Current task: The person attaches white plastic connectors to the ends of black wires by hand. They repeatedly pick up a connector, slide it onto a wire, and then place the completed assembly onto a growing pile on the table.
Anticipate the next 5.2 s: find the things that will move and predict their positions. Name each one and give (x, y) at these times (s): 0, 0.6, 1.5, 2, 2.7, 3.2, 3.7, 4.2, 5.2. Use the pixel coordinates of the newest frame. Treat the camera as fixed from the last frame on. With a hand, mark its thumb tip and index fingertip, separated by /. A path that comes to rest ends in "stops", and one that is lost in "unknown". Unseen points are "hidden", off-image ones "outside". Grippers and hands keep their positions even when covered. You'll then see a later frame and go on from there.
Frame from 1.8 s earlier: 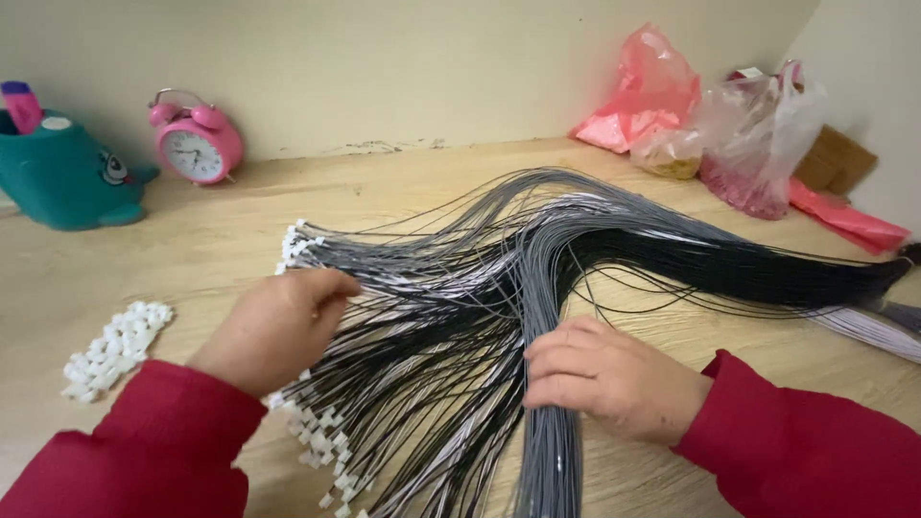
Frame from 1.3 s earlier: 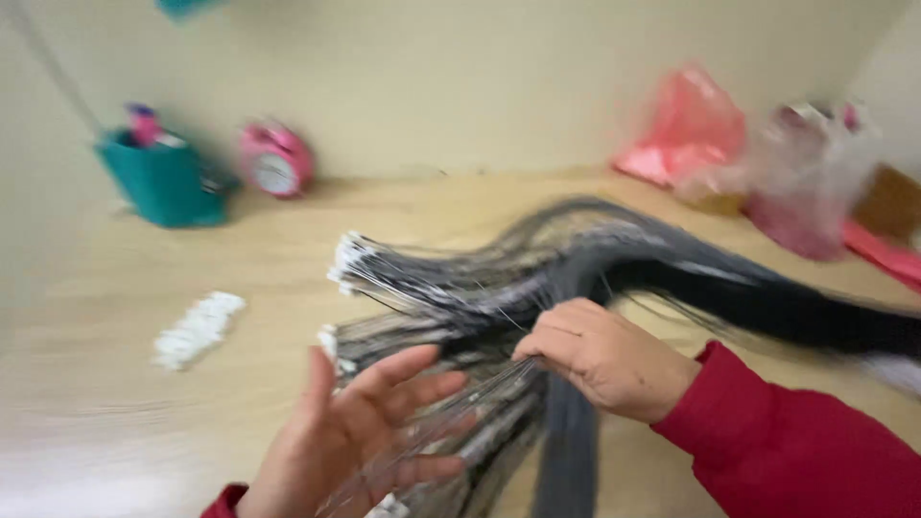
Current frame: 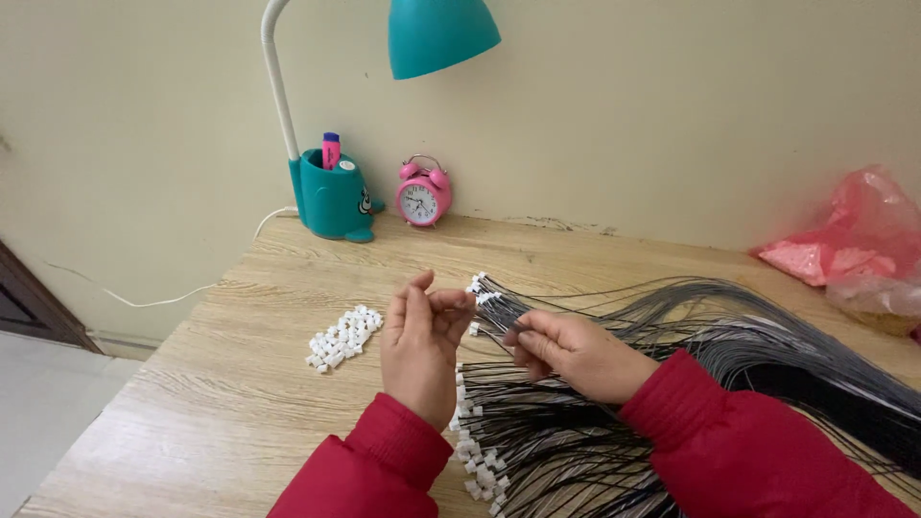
small bunch of gray wires: (504, 340) (506, 341) (565, 310) (556, 339) (545, 335) (542, 333) (541, 333) (545, 335) (528, 340)
left hand: (410, 291)/(432, 277) (443, 290)/(468, 267) (503, 308)/(513, 310) (567, 347)/(568, 349) (550, 333)/(544, 358) (523, 325)/(526, 321) (523, 328)/(515, 311) (538, 336)/(532, 333) (438, 270)/(491, 270)
right hand: (515, 339)/(502, 355) (508, 343)/(505, 363) (554, 282)/(545, 293) (552, 301)/(525, 302) (538, 347)/(534, 352) (544, 350)/(543, 368) (540, 343)/(546, 369) (539, 346)/(547, 375) (531, 349)/(535, 371)

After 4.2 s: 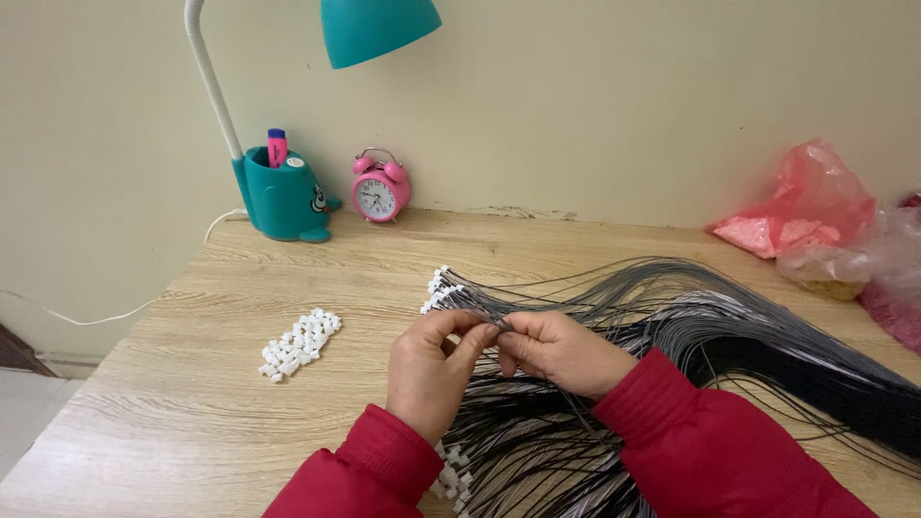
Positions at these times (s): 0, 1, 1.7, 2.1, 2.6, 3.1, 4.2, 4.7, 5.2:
small bunch of gray wires: (501, 327) (484, 334) (472, 271) (454, 292) (460, 294) (462, 294) (459, 298) (457, 304) (466, 296)
left hand: (492, 328)/(487, 326) (381, 268)/(442, 265) (411, 331)/(416, 318) (428, 327)/(433, 314) (436, 328)/(436, 316) (444, 324)/(443, 322) (436, 330)/(442, 310) (436, 329)/(439, 299) (436, 327)/(438, 299)
right hand: (495, 338)/(505, 367) (486, 342)/(492, 365) (477, 279)/(464, 282) (452, 296)/(450, 308) (456, 299)/(453, 310) (457, 298)/(455, 309) (457, 302)/(447, 305) (456, 307)/(446, 313) (468, 300)/(460, 303)

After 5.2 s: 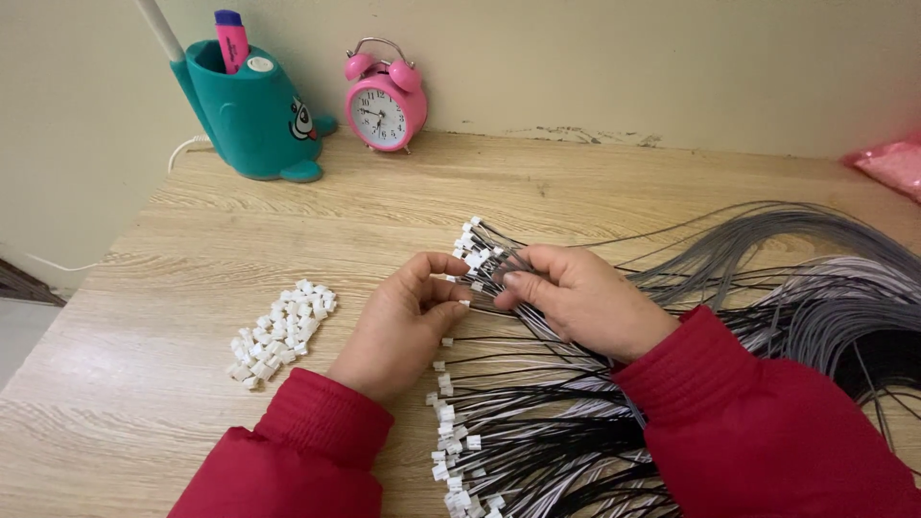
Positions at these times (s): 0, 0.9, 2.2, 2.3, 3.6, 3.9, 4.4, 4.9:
small bunch of gray wires: (509, 269) (501, 281) (505, 296) (506, 296) (507, 282) stops
white connector with attached wires: (448, 341) (448, 341) (452, 340) (453, 340) (468, 301) (469, 303) (470, 302) (477, 301)
left hand: (466, 310)/(468, 271) (475, 294)/(476, 294) (450, 350)/(453, 337) (446, 343)/(452, 336) (461, 301)/(472, 291) (464, 303)/(475, 294) (462, 299)/(475, 292) (471, 299)/(478, 291)
right hand: (513, 277)/(499, 279) (498, 300)/(495, 303) (495, 322)/(489, 320) (496, 321)/(490, 319) (493, 306)/(493, 301) (496, 305)/(494, 298) (496, 308)/(496, 301) (490, 303)/(495, 298)

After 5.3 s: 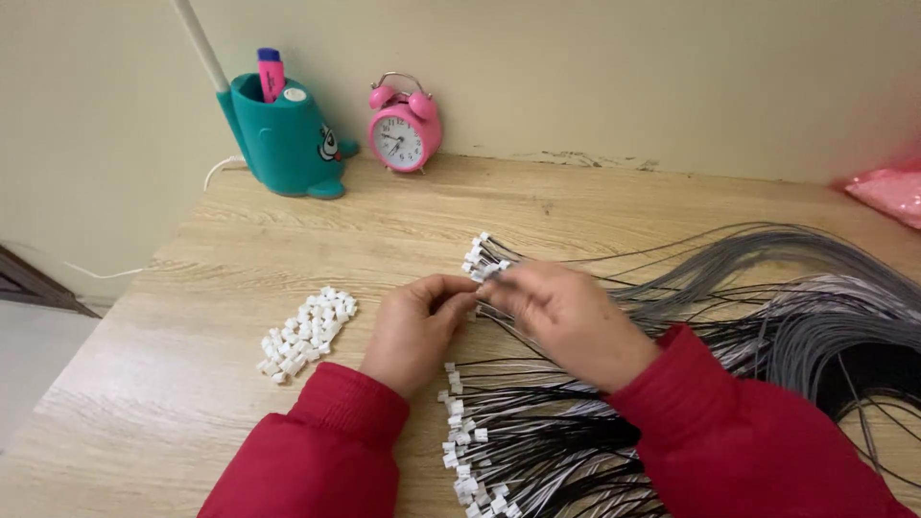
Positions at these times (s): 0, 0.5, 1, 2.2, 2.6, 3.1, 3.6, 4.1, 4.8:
small bunch of gray wires: (495, 283) (488, 302) (489, 304) (513, 292) (511, 295) (512, 300) (508, 305) (496, 277) (486, 307)
white connector with attached wires: (450, 368) (450, 368) (451, 346) (470, 309) (474, 310) (474, 311) (479, 317) (476, 292) (472, 318)
left hand: (477, 295)/(481, 286) (442, 373)/(459, 351) (449, 351)/(461, 342) (464, 309)/(473, 302) (468, 309)/(475, 300) (466, 312)/(475, 302) (474, 317)/(480, 307) (470, 300)/(473, 289) (460, 373)/(461, 364)
right hand: (494, 292)/(488, 296) (495, 305)/(496, 327) (487, 325)/(484, 326) (498, 317)/(502, 314) (497, 317)/(504, 314) (495, 314)/(506, 315) (492, 317)/(500, 319) (496, 285)/(494, 279) (492, 314)/(484, 321)

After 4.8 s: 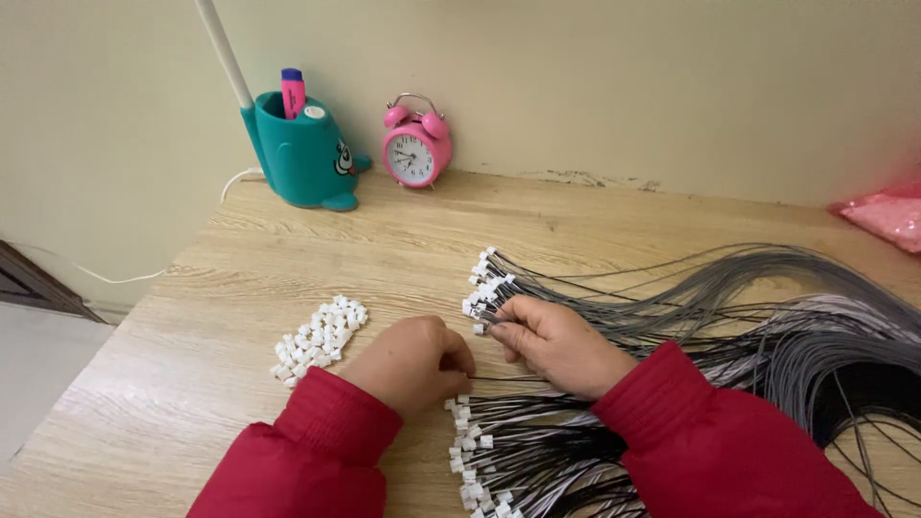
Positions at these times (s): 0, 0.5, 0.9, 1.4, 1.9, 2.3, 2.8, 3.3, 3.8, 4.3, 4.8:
small bunch of gray wires: (494, 318) (495, 320) (502, 316) (509, 315) (519, 310) (520, 309) (518, 311) (492, 315) (496, 317) stops
white connector with attached wires: (466, 378) (483, 333) (485, 333) (482, 330) (479, 330) (481, 328) (490, 325) (480, 313) (481, 325) hidden hidden
white connector with attached wires: hidden hidden hidden hidden hidden hidden hidden hidden (460, 410) (470, 397) (477, 337)
left hand: (467, 382)/(468, 373) (484, 329)/(486, 327) (484, 326)/(483, 329) (478, 323)/(483, 324) (472, 318)/(484, 317) (474, 317)/(485, 314) (482, 319)/(485, 313) (484, 307)/(484, 300) (464, 395)/(470, 379) (463, 395)/(466, 393) (476, 336)/(479, 326)

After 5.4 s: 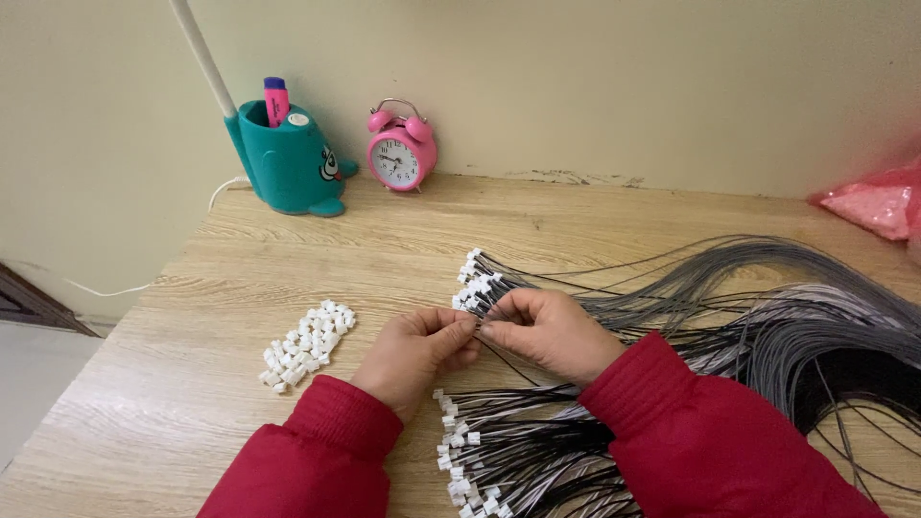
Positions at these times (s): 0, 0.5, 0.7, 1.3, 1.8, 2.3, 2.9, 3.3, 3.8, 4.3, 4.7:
small bunch of gray wires: (491, 317) (494, 315) (496, 315) (501, 314) (501, 318) (496, 288) (483, 313) (485, 303) (484, 327) (483, 316) (484, 316)
left hand: (477, 323)/(477, 324) (473, 335)/(478, 323) (462, 324)/(474, 322) (464, 320)/(474, 323) (471, 317)/(477, 318) (472, 323)/(476, 318) (470, 310)/(472, 309) (469, 313)/(471, 320) (430, 394)/(447, 353) (444, 383)/(446, 374) (442, 367)/(453, 363)
right hand: (482, 332)/(484, 323) (490, 331)/(484, 327) (491, 329)/(490, 330) (488, 330)/(489, 326) (486, 327)/(491, 327) (497, 300)/(488, 297) (491, 322)/(483, 335) (487, 312)/(484, 315) (481, 343)/(477, 332) (485, 327)/(477, 325) (485, 332)/(477, 329)

